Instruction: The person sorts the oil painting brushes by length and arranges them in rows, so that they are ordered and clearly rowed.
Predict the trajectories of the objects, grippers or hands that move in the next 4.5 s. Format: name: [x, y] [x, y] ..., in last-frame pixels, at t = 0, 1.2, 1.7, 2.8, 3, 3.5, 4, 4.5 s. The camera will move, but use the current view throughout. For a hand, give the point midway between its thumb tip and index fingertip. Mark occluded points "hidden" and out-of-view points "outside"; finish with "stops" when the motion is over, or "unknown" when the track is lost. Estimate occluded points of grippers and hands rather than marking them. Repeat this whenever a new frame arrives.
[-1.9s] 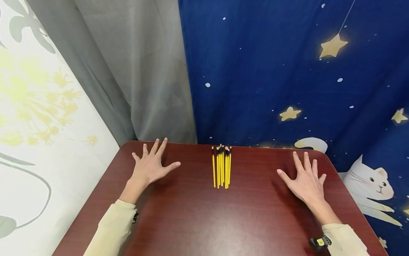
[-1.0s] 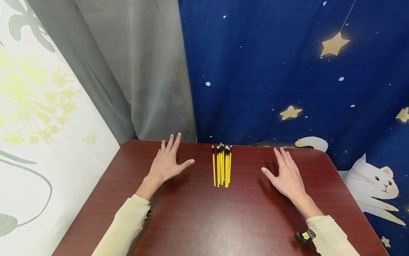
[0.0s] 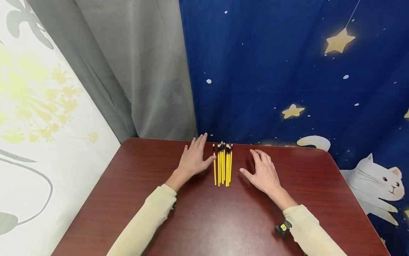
left hand: [208, 145] [219, 160] [219, 159] [221, 159] stops
right hand: [243, 160] [227, 165] [226, 167] stops

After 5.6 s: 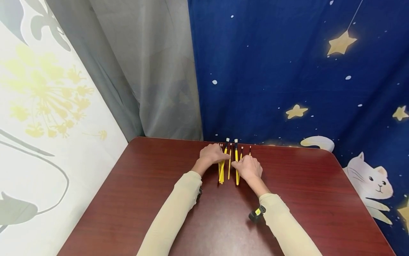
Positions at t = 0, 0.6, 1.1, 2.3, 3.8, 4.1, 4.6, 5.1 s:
large yellow paintbrush: [223, 161] [213, 164] [206, 172] [201, 184] [191, 192] [190, 194] [188, 189] [185, 193]
large yellow paintbrush: [237, 163] [232, 167] [223, 175] [221, 185] [212, 194] [209, 194] [205, 188] [200, 195]
left hand: [221, 159] [210, 161] [203, 170] [196, 181] [185, 190] [184, 191] [182, 186] [178, 190]
right hand: [232, 167] [227, 172] [221, 178] [220, 188] [210, 197] [208, 198] [203, 192] [198, 198]

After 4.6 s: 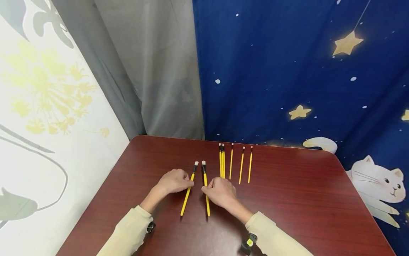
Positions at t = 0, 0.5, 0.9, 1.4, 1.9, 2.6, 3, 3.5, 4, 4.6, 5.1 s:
large yellow paintbrush: [189, 188] [186, 193] [180, 199] [180, 205] [180, 208] [183, 208] [184, 207] [186, 207] stops
large yellow paintbrush: [206, 188] [201, 195] [198, 198] [198, 204] [195, 208] [192, 209] stops
left hand: [184, 186] [180, 189] [175, 195] [174, 203] [175, 206] [176, 205] [178, 204] [181, 203] [181, 204] [183, 192] [187, 178]
right hand: [204, 192] [200, 198] [196, 202] [196, 208] [194, 213] [191, 212] [190, 214] [189, 211] [192, 209] [198, 202] [224, 185]

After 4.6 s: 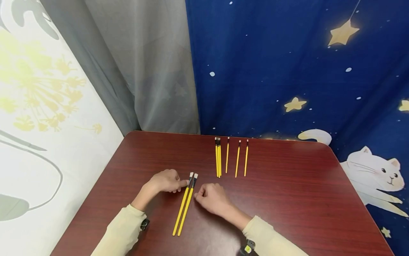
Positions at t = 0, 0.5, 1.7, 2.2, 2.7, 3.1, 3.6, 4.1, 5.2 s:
left hand: [179, 188] [183, 173] [205, 158] [209, 157] stops
right hand: [194, 198] [220, 180] [243, 168] [235, 161] [223, 160] [218, 158] stops

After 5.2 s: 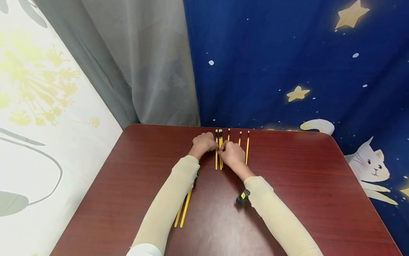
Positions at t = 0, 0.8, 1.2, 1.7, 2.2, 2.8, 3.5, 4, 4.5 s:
medium yellow paintbrush: [217, 150] [216, 149] [216, 149] [213, 150] [215, 149] [223, 157] [220, 178] [221, 190] [220, 197]
medium yellow paintbrush: [222, 150] [225, 149] [224, 149] [221, 151] [226, 152] [232, 159] [234, 178] [232, 191] [232, 200]
left hand: [209, 148] [211, 146] [211, 147] [211, 148] [211, 150] [218, 159] [215, 178] [215, 187] [215, 197]
right hand: [217, 151] [218, 152] [218, 155] [218, 156] [222, 158] [228, 163] [232, 183] [232, 197] [232, 206]

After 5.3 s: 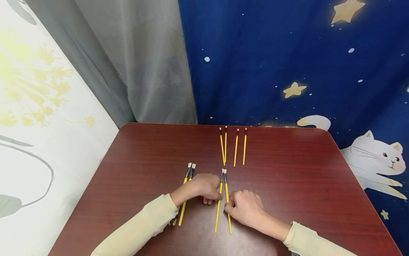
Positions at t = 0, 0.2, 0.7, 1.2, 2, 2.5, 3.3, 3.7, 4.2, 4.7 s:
left hand: [213, 200] [213, 202] [213, 202] [214, 201] [205, 157] [207, 146] [214, 145] stops
right hand: [226, 207] [226, 208] [222, 209] [222, 209] [230, 178] [237, 160] [227, 146] [222, 150] stops

